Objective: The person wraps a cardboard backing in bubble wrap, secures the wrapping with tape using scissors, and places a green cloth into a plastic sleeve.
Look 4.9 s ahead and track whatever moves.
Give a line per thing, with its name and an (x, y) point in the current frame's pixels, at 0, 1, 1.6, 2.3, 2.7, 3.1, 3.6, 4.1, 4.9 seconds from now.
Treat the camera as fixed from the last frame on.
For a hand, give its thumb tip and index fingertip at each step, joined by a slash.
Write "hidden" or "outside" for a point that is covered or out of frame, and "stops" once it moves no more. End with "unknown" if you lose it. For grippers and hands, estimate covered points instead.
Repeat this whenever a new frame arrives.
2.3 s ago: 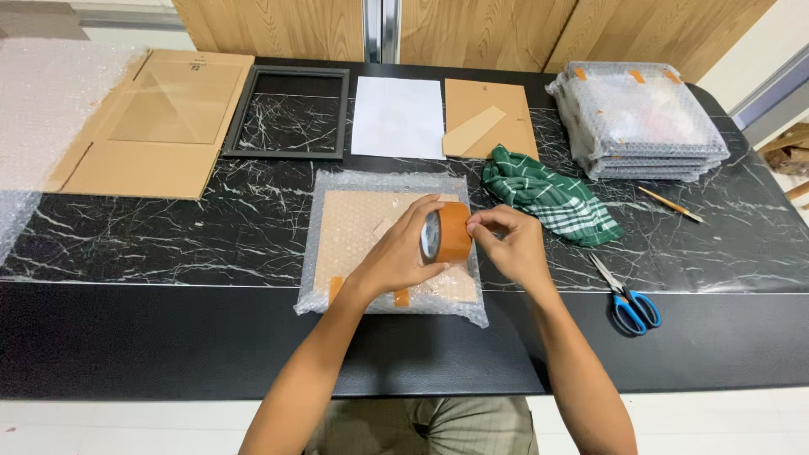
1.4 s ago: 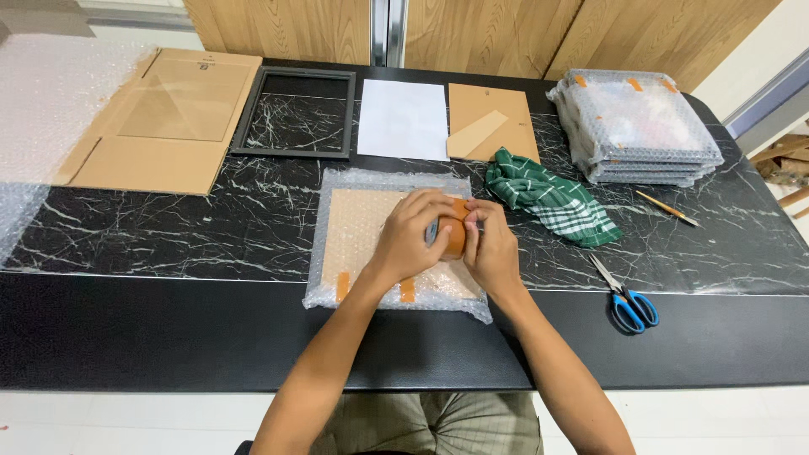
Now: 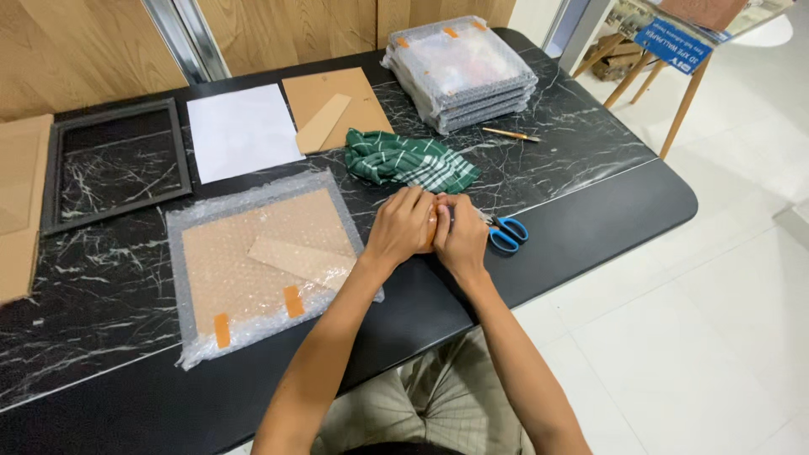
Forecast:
orange tape roll: (434, 225) (431, 227) (432, 227) (433, 226) (434, 228) (431, 229) (429, 228) (444, 211) (443, 219)
blue-handled scissors: (496, 226) (508, 217) (479, 216) (475, 212) (480, 212) (500, 217) stops
strip of orange tape: hidden hidden hidden hidden hidden (429, 209) (432, 206) (380, 173) (358, 256)
left hand: (433, 206)/(431, 204) (430, 207)/(429, 202) (428, 234)/(430, 205) (429, 236)/(428, 207) (431, 236)/(429, 209) (426, 227)/(426, 208) (424, 209)/(424, 206) (374, 181)/(372, 173) (352, 302)/(347, 283)
right hand: (442, 204)/(441, 203) (513, 237)/(511, 217) (494, 230)/(483, 206) (489, 226)/(479, 199) (490, 222)/(482, 203) (512, 231)/(515, 214) (448, 239)/(452, 228) (429, 235)/(431, 217) (364, 312)/(367, 246)

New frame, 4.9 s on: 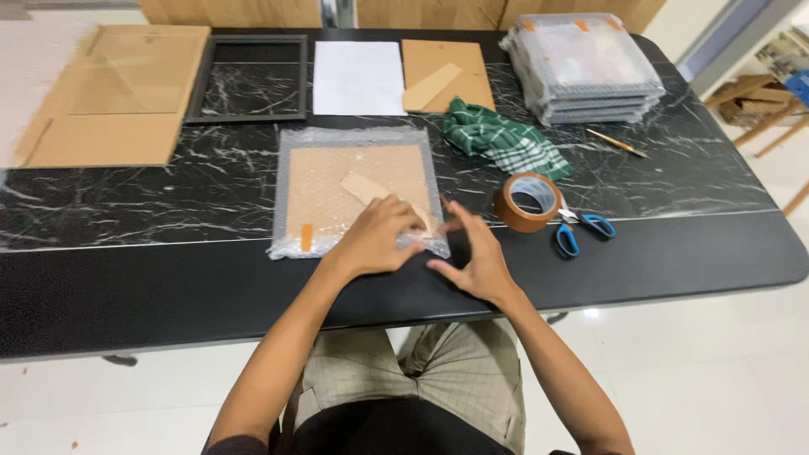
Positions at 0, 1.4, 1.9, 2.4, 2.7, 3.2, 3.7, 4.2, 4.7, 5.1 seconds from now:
orange tape roll: (528, 202) (528, 202) (528, 202) (533, 198) (529, 204) (489, 211) (503, 225) (507, 224) (496, 216) (492, 216)
strip of orange tape: (445, 205) (432, 225) hidden hidden hidden hidden (436, 220) hidden hidden hidden
left hand: (422, 249)/(421, 231) (419, 229)/(414, 234) (420, 230)/(431, 222) (441, 228)/(439, 211) (467, 224)/(464, 205) (489, 257)/(486, 168) (500, 264)/(507, 194) (500, 232)/(510, 214) (491, 213)/(487, 216) (490, 211)/(482, 214)
right hand: (430, 262)/(452, 201) (429, 230)/(432, 218) (436, 233)/(434, 227) (503, 228)/(521, 206) (513, 227)/(520, 215) (485, 241)/(502, 222) (511, 236)/(518, 219) (514, 235)/(521, 218) (503, 222)/(511, 202) (498, 219)/(498, 215)

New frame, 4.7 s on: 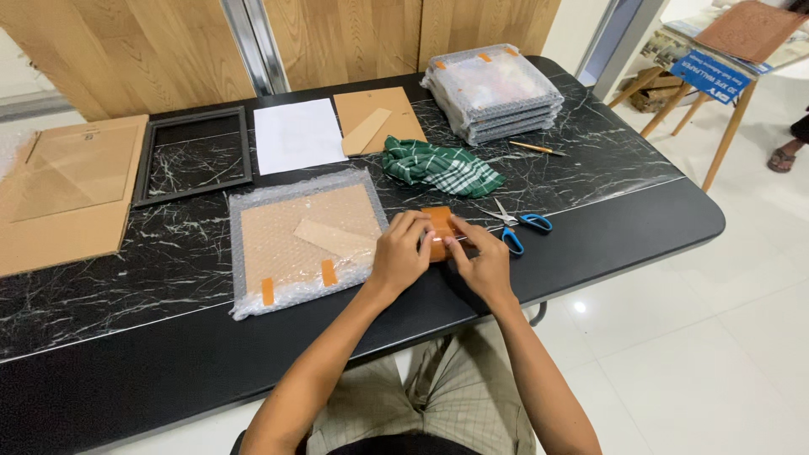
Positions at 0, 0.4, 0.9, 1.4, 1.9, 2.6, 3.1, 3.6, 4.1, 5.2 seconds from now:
blue-handled scissors: (514, 224) (514, 224) (514, 224) (514, 224) (514, 224) (514, 224) (514, 224) (514, 224) (513, 234) (470, 216)
left hand: (433, 232)/(430, 235) (430, 230)/(425, 234) (426, 233)/(419, 230) (433, 244)/(428, 215) (432, 229)/(433, 218) (432, 207)/(432, 210) (430, 207)/(434, 211) (430, 203)/(435, 207) (430, 206)/(434, 208) (432, 228)/(430, 214)
right hand: (444, 238)/(446, 219) (440, 236)/(438, 232) (432, 228)/(435, 231) (430, 226)/(435, 226) (434, 216)/(440, 216) (515, 247)/(534, 223) (442, 214)/(439, 206) (485, 214)/(495, 195) (527, 252)/(537, 239) (483, 229)/(475, 206)

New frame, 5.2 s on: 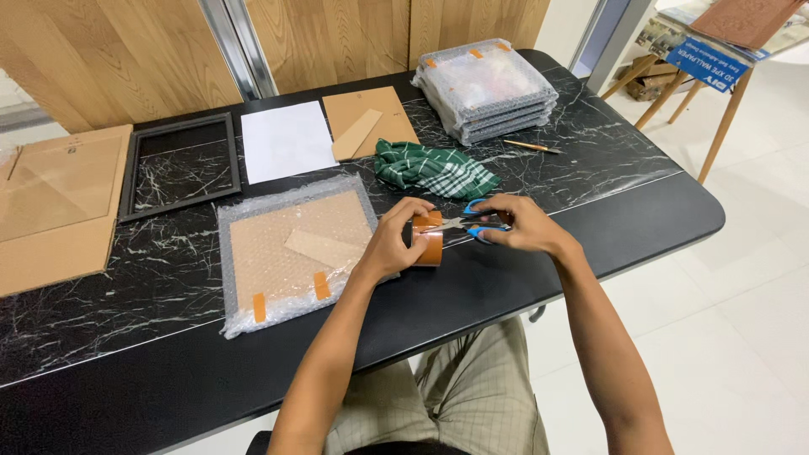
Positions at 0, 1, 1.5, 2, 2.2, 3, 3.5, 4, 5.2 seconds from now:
orange tape roll: (426, 239) (427, 241) (429, 243) (427, 240) (428, 242) (435, 214) (367, 233) (362, 234) (377, 248)
blue-handled scissors: (465, 222) (469, 227) (468, 230) (499, 227) (495, 230) stops
strip of orange tape: hidden hidden hidden (426, 212) (425, 212) (303, 199) (322, 200) (322, 204) (340, 214)
left hand: (427, 237)/(424, 222) (431, 247)/(425, 225) (432, 248)/(426, 227) (430, 249)/(423, 214) (431, 254)/(422, 214) (317, 226)/(307, 199) (384, 265)/(324, 201) (378, 265)/(323, 206) (388, 280)/(343, 216)
right hand: (480, 235)/(470, 212) (487, 241)/(479, 218) (484, 241)/(475, 223) (510, 237)/(511, 222) (500, 246)/(513, 233) (437, 226)/(432, 213) (392, 253)/(391, 228) (378, 254)/(366, 252) (379, 266)/(379, 263)

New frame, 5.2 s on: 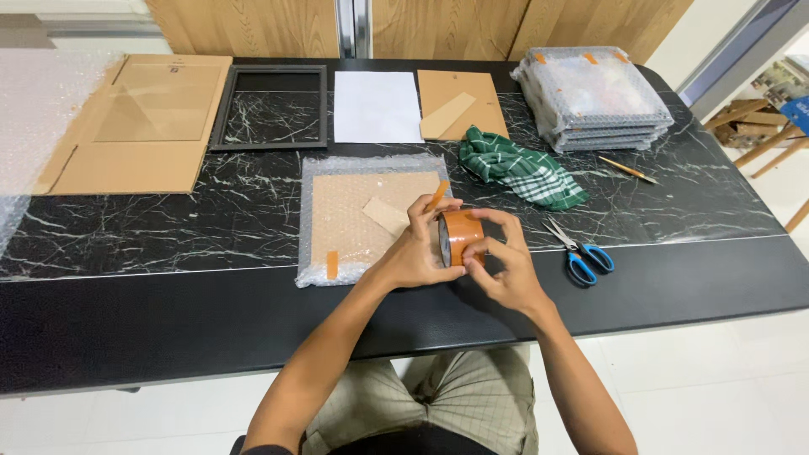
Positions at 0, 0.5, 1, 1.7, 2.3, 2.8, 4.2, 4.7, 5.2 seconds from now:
orange tape roll: (461, 239) (475, 234) (492, 229) (516, 222) stops
bubble-wrapped frame with cardboard backing: (377, 220) (377, 220) (377, 220) (388, 219) (344, 241) (349, 241) (383, 218) stops
strip of orange tape: (437, 196) (442, 192) (387, 192) (453, 165) (446, 206) (451, 190) (459, 212) (391, 240) (393, 249)
left hand: (468, 274)/(440, 199) (485, 273)/(446, 194) (379, 221)/(386, 191) (344, 211)/(319, 196) (345, 184)/(312, 167) (404, 204)/(362, 181) (416, 210)/(421, 166) (395, 284)/(390, 268) (390, 272)/(385, 272)
right hand: (465, 258)/(466, 255) (490, 252)/(487, 240) (475, 213)/(478, 189) (443, 179)/(460, 154) (419, 267)/(446, 212) (420, 248)/(438, 195) (433, 248)/(455, 205) (412, 276)/(413, 270) (406, 279)/(412, 268)

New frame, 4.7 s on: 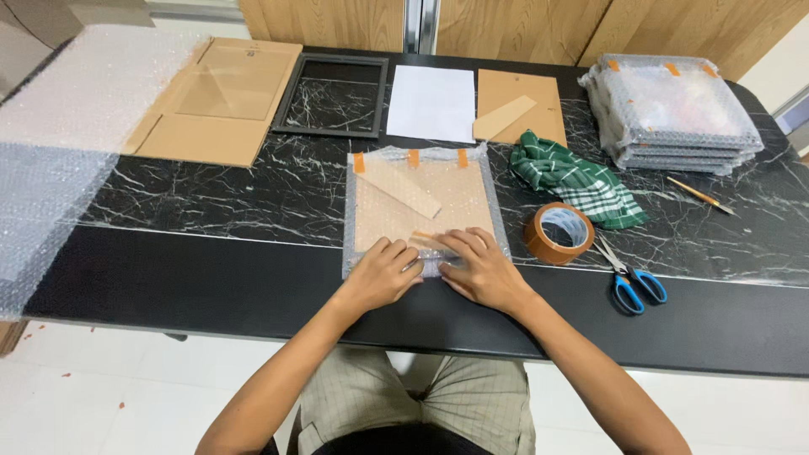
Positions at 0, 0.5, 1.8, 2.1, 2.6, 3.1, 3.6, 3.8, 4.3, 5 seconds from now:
orange tape roll: (559, 233) (559, 233) (559, 233) (559, 233) (559, 233) (559, 233) (557, 229) (545, 230) (490, 219) (556, 248)
strip of orange tape: (425, 236) (426, 245) (424, 257) stops
left hand: (423, 280)/(421, 264) (420, 268)/(415, 267) (418, 260)/(415, 259) (418, 258)/(417, 260) (420, 261)/(418, 256) (433, 264)/(427, 250) (443, 266)/(438, 236) (499, 257)/(499, 214) (487, 258)/(482, 176) (547, 246)/(550, 242)
right hand: (441, 275)/(443, 270) (434, 277)/(442, 267) (428, 261)/(402, 232) (428, 261)/(402, 228) (430, 238)/(414, 225) (431, 242)/(432, 223) (535, 251)/(559, 235) (539, 248)/(547, 238) (508, 242)/(530, 204) (561, 261)/(577, 234)

